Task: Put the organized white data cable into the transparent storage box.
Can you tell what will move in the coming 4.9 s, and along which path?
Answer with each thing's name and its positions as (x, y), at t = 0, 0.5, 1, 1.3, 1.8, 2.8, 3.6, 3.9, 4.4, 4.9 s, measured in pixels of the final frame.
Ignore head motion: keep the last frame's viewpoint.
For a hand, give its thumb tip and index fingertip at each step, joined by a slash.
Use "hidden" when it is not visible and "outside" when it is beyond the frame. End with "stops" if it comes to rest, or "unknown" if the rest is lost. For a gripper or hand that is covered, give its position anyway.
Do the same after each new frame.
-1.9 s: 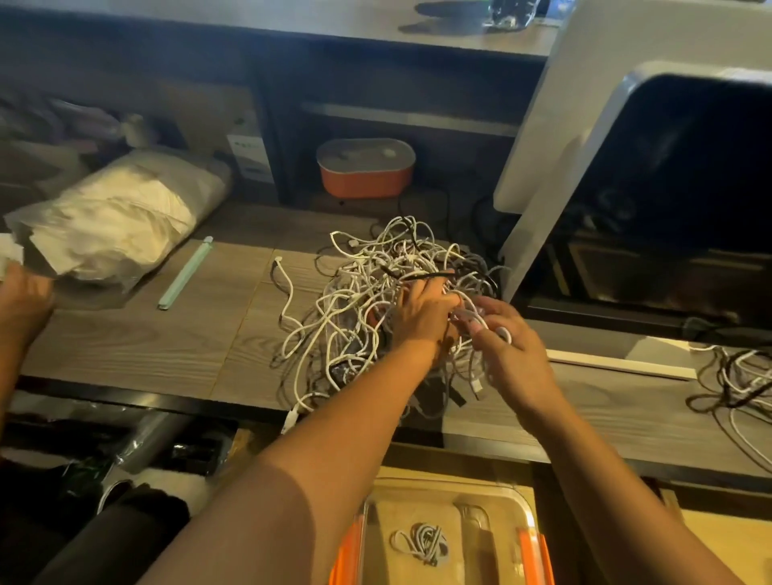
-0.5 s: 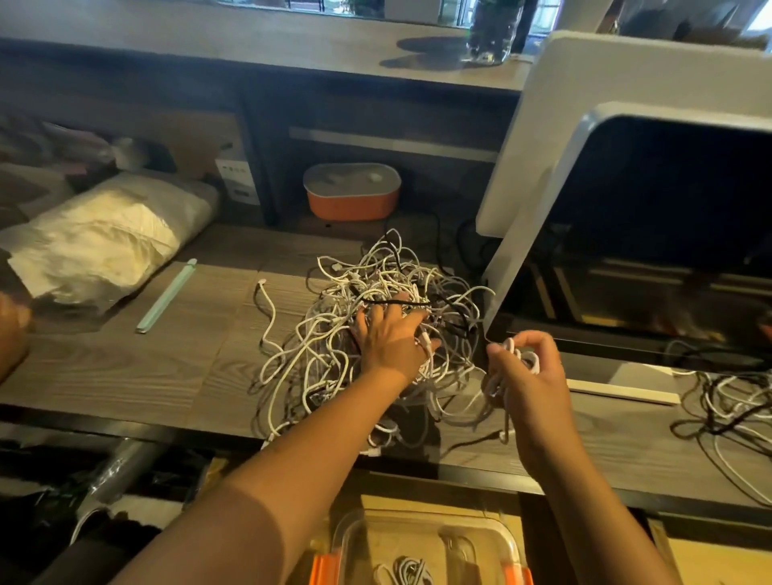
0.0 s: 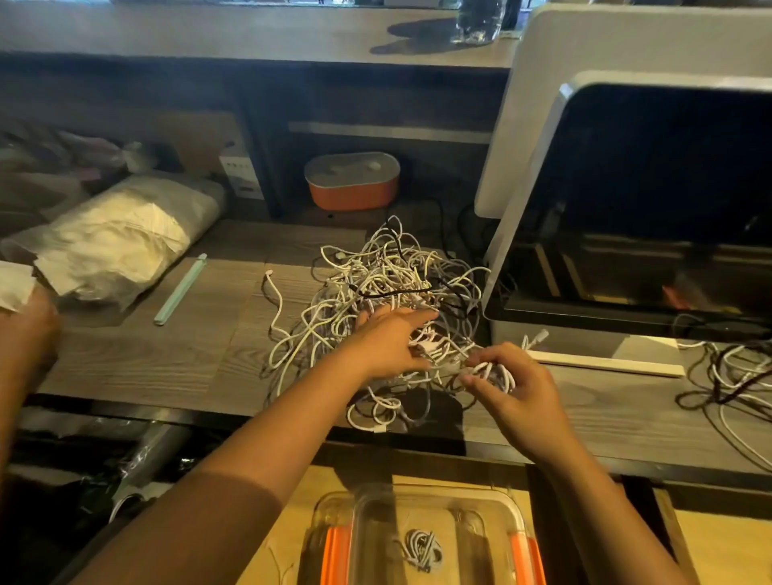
white data cable: (495, 372) (475, 392) (521, 420) (481, 375) (472, 399) (469, 405) (450, 398) (435, 417) (476, 399) (443, 349)
left hand: (431, 362)/(438, 306) (426, 383)/(424, 321) (452, 356)/(447, 361) (485, 372)/(489, 352) (451, 385)/(485, 366) (481, 413)/(446, 408) (464, 308)/(488, 324) (469, 346)/(462, 348) (453, 415)/(464, 399) (458, 331)/(478, 335)
right hand: (457, 371)/(460, 365) (450, 406)/(448, 399) (511, 419)/(518, 375) (453, 430)/(477, 354) (475, 419)/(469, 416) (506, 398)/(479, 411) (408, 443)/(404, 444) (426, 430)/(412, 438) (510, 384)/(505, 391) (426, 414)/(418, 449)

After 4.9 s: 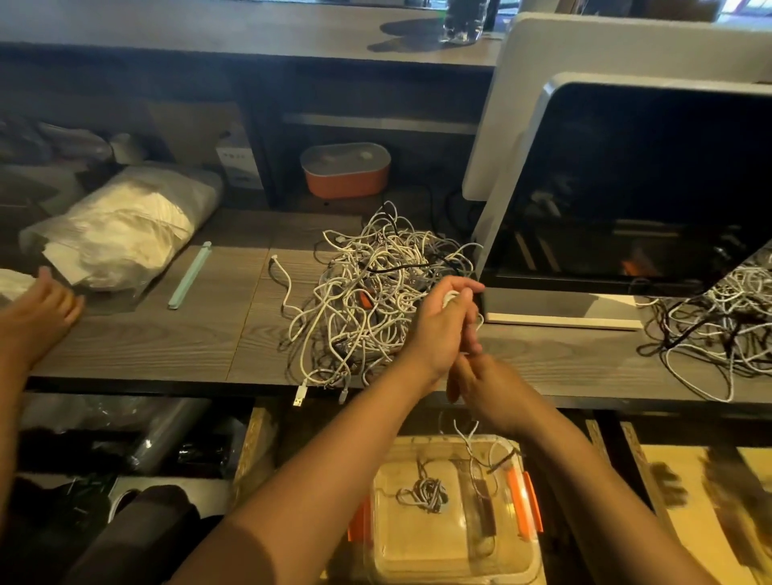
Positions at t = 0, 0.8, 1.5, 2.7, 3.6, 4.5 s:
white data cable: (456, 302) (465, 342) (450, 297) (452, 321) (476, 341) (445, 340)
left hand: (467, 287)/(484, 288) (458, 358)/(454, 331) (471, 282)/(462, 289) (461, 301)/(476, 280) (434, 364)/(446, 356) (443, 291)/(452, 312)
right hand: (444, 357)/(439, 384) (485, 325)/(485, 331) (414, 364)/(409, 373) (442, 360)/(439, 377) (519, 328)/(516, 332) (428, 353)/(435, 341)

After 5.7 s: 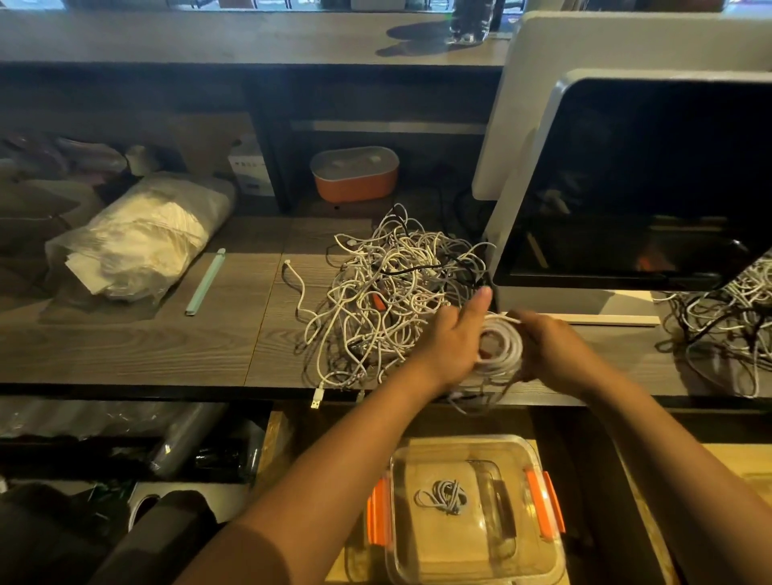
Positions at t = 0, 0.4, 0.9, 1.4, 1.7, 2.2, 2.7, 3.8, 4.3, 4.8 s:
white data cable: (497, 350) (469, 309) (445, 319) (522, 361) (444, 335) (447, 358) (486, 388) (426, 354) (475, 361) (428, 321)
left hand: (484, 288)/(485, 344) (448, 254)/(447, 299) (411, 283)/(429, 317) (501, 297)/(504, 360) (405, 293)/(429, 341) (430, 315)/(423, 361) (475, 327)/(467, 380) (408, 307)/(407, 351) (467, 310)/(458, 356) (389, 286)/(415, 317)
right hand: (508, 348)/(496, 336) (453, 360)/(441, 353) (445, 354)/(439, 361) (469, 328)/(475, 324) (434, 371)/(421, 363) (466, 325)/(453, 333) (482, 334)/(462, 339) (426, 377)/(426, 392) (470, 311)/(456, 309) (422, 360)/(416, 346)

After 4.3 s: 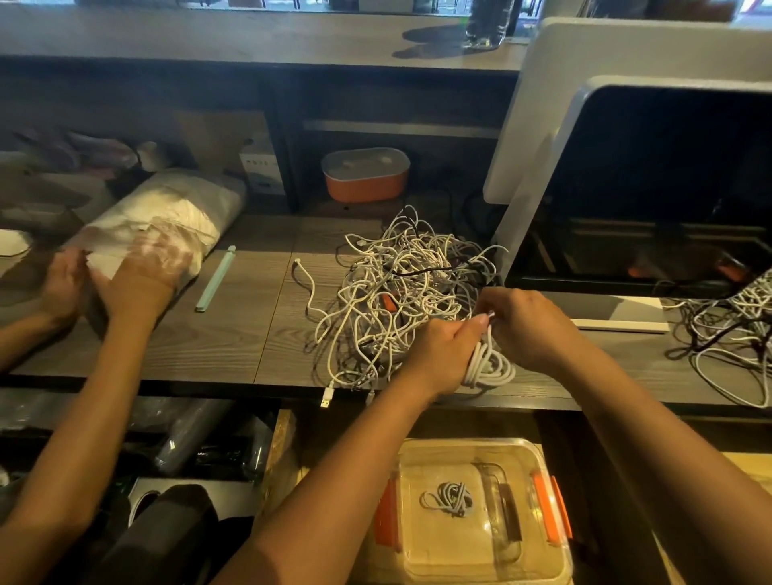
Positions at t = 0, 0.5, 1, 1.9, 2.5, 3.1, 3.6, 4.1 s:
white data cable: (489, 364) (442, 324) (385, 341) (481, 383) (414, 344) (468, 386) (415, 354) (400, 346)
left hand: (482, 314)/(473, 359) (404, 288)/(429, 319) (355, 317)/(381, 330) (456, 335)/(468, 358) (388, 297)/(393, 310) (457, 333)/(480, 334) (371, 322)/(382, 313) (354, 319)/(359, 309)
right hand: (484, 315)/(469, 312) (434, 362)/(428, 348) (411, 402)/(397, 388) (489, 311)/(470, 311) (437, 399)/(423, 393) (458, 349)/(439, 355) (398, 393)/(387, 384) (415, 428)/(391, 387)

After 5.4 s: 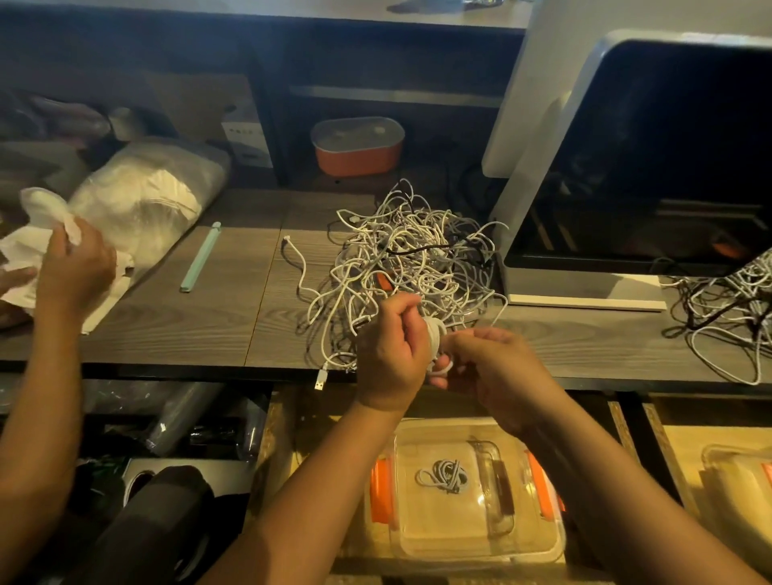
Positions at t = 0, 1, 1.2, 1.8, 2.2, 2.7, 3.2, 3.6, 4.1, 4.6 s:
white data cable: (434, 344) (418, 318) (419, 329) (426, 323) (434, 336) (453, 336) (453, 338) (452, 347) (440, 333) (440, 378)
left hand: (405, 297)/(409, 290) (426, 306)/(424, 302) (429, 314)/(432, 310) (430, 306)/(435, 308) (443, 319)/(446, 321) (442, 316)/(445, 313) (431, 310)/(427, 304) (434, 321)/(427, 302) (397, 304)/(430, 298) (411, 335)/(440, 354)
right hand: (436, 350)/(433, 356) (431, 317)/(429, 327) (432, 325)/(433, 339) (433, 325)/(435, 338) (437, 336)/(438, 349) (445, 326)/(449, 317) (443, 334)/(433, 338) (455, 314)/(459, 323) (435, 355)/(445, 311) (450, 367)/(449, 345)

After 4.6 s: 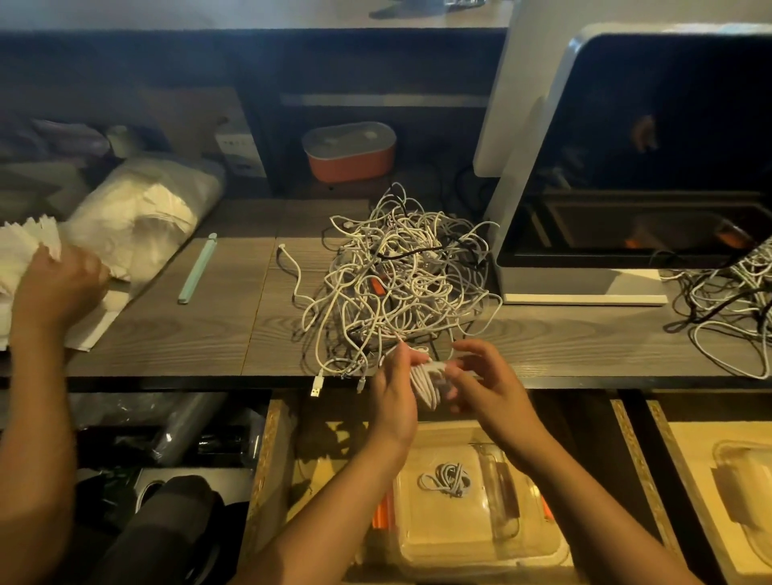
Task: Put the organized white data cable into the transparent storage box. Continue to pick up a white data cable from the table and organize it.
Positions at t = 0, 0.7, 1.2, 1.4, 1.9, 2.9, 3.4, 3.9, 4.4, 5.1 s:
white data cable: (429, 381) (461, 467) (449, 460) stops
white data cable: hidden (414, 361) (414, 361) (414, 361) (449, 344) (497, 340) (525, 308) (535, 292) (493, 312) (491, 282)
left hand: (401, 338)/(431, 357) (443, 437)/(436, 441) (454, 425)/(463, 426) (436, 373)/(444, 370) (429, 368)/(452, 316) (459, 340)/(452, 314) (479, 330)/(471, 276) (492, 296)/(493, 286) (473, 298)/(475, 266) (469, 292)/(464, 258)
right hand: (441, 370)/(440, 347) (485, 447)/(470, 448) (486, 428)/(476, 434) (474, 372)/(465, 368) (439, 345)/(439, 359) (487, 365)/(488, 361) (520, 309)/(522, 312) (542, 288)/(530, 296) (488, 320)/(486, 329) (491, 291)/(484, 305)

